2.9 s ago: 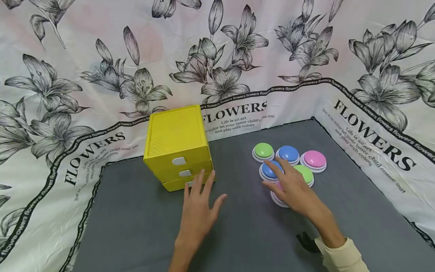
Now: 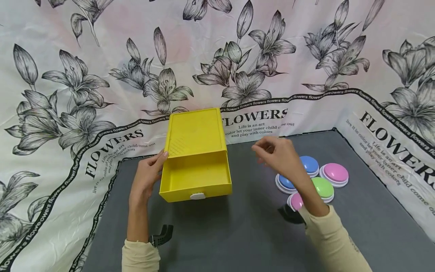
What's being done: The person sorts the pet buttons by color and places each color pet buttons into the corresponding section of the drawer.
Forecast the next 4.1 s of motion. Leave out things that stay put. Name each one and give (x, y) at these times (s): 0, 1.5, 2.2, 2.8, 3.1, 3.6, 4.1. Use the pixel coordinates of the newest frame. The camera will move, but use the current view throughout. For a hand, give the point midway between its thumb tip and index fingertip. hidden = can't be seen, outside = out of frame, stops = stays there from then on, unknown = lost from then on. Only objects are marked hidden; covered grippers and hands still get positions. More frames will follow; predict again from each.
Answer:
green pet button: hidden (264, 148) (200, 160) (175, 176) (174, 179) (175, 181) (182, 180)
right hand: (255, 151) (263, 146) (199, 160) (178, 181) (177, 182) (176, 185) (193, 166)

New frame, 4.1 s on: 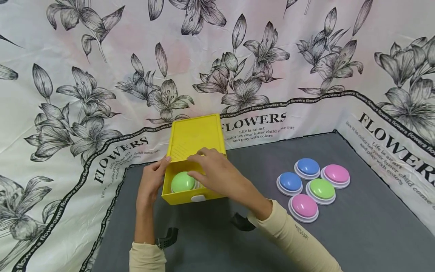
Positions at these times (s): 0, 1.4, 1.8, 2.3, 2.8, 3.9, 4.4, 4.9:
green pet button: (321, 190) (317, 188) (315, 188) (317, 182) (293, 169) (205, 176) (206, 179) (213, 173)
right hand: (192, 168) (316, 187) (314, 187) (315, 182) (291, 168) (207, 180) (209, 182) (206, 185)

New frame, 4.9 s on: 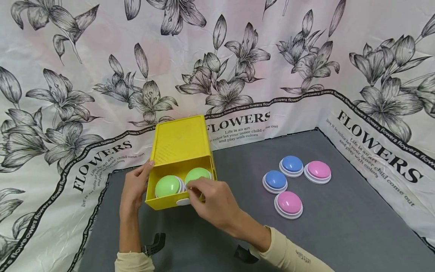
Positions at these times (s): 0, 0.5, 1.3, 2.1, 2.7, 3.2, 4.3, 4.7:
yellow top drawer: (181, 196) (180, 194) (181, 169) stops
yellow middle drawer: hidden hidden (184, 182) (186, 186) (186, 199) (186, 202) (185, 206) (185, 206)
right hand: (191, 189) (187, 196) (188, 169) (192, 188) (192, 213) (193, 219) (263, 170) (269, 179)

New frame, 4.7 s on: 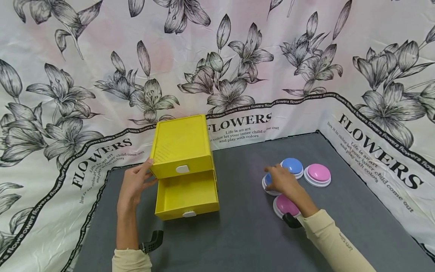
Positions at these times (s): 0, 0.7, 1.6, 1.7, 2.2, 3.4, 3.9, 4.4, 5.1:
blue pet button: (270, 182) (268, 183) (241, 175) (225, 178) (176, 195) (176, 199) stops
blue pet button: (292, 167) (292, 167) (292, 167) (292, 167) (292, 167) (292, 167) (292, 167) (287, 168) (281, 166)
right hand: (269, 180) (269, 183) (240, 173) (224, 176) (177, 194) (201, 189) (267, 160) (286, 166) (280, 165)

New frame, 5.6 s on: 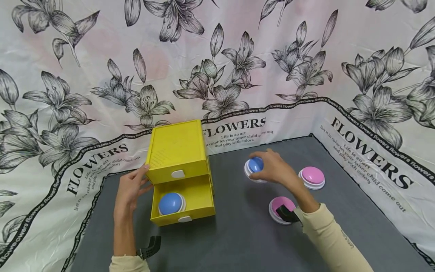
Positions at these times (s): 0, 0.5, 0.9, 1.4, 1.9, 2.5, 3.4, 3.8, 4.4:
yellow middle drawer: (185, 212) (185, 212) (185, 212) (185, 212) (185, 212) (179, 214) (180, 186) (183, 185) (183, 185)
blue pet button: (255, 167) (213, 182) (191, 196) (191, 200) (198, 195) (198, 195) hidden hidden hidden
right hand: (252, 167) (212, 183) (192, 198) (194, 201) (186, 200) (187, 214) (186, 186) (194, 191) (193, 198)

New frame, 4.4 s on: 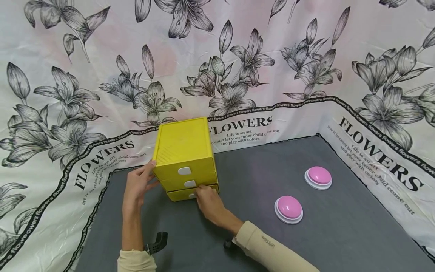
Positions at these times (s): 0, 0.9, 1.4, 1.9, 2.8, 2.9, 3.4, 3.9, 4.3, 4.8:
yellow bottom drawer: (190, 195) (193, 211) (198, 217) stops
pink pet button: (289, 209) (289, 209) (289, 209) (289, 209) (282, 207) (275, 203) (208, 199) (178, 210) (177, 213) (176, 214)
right hand: (199, 196) (205, 227) (213, 215) (262, 195) (281, 206) (275, 203) (208, 201) (182, 212) (181, 212) (178, 215)

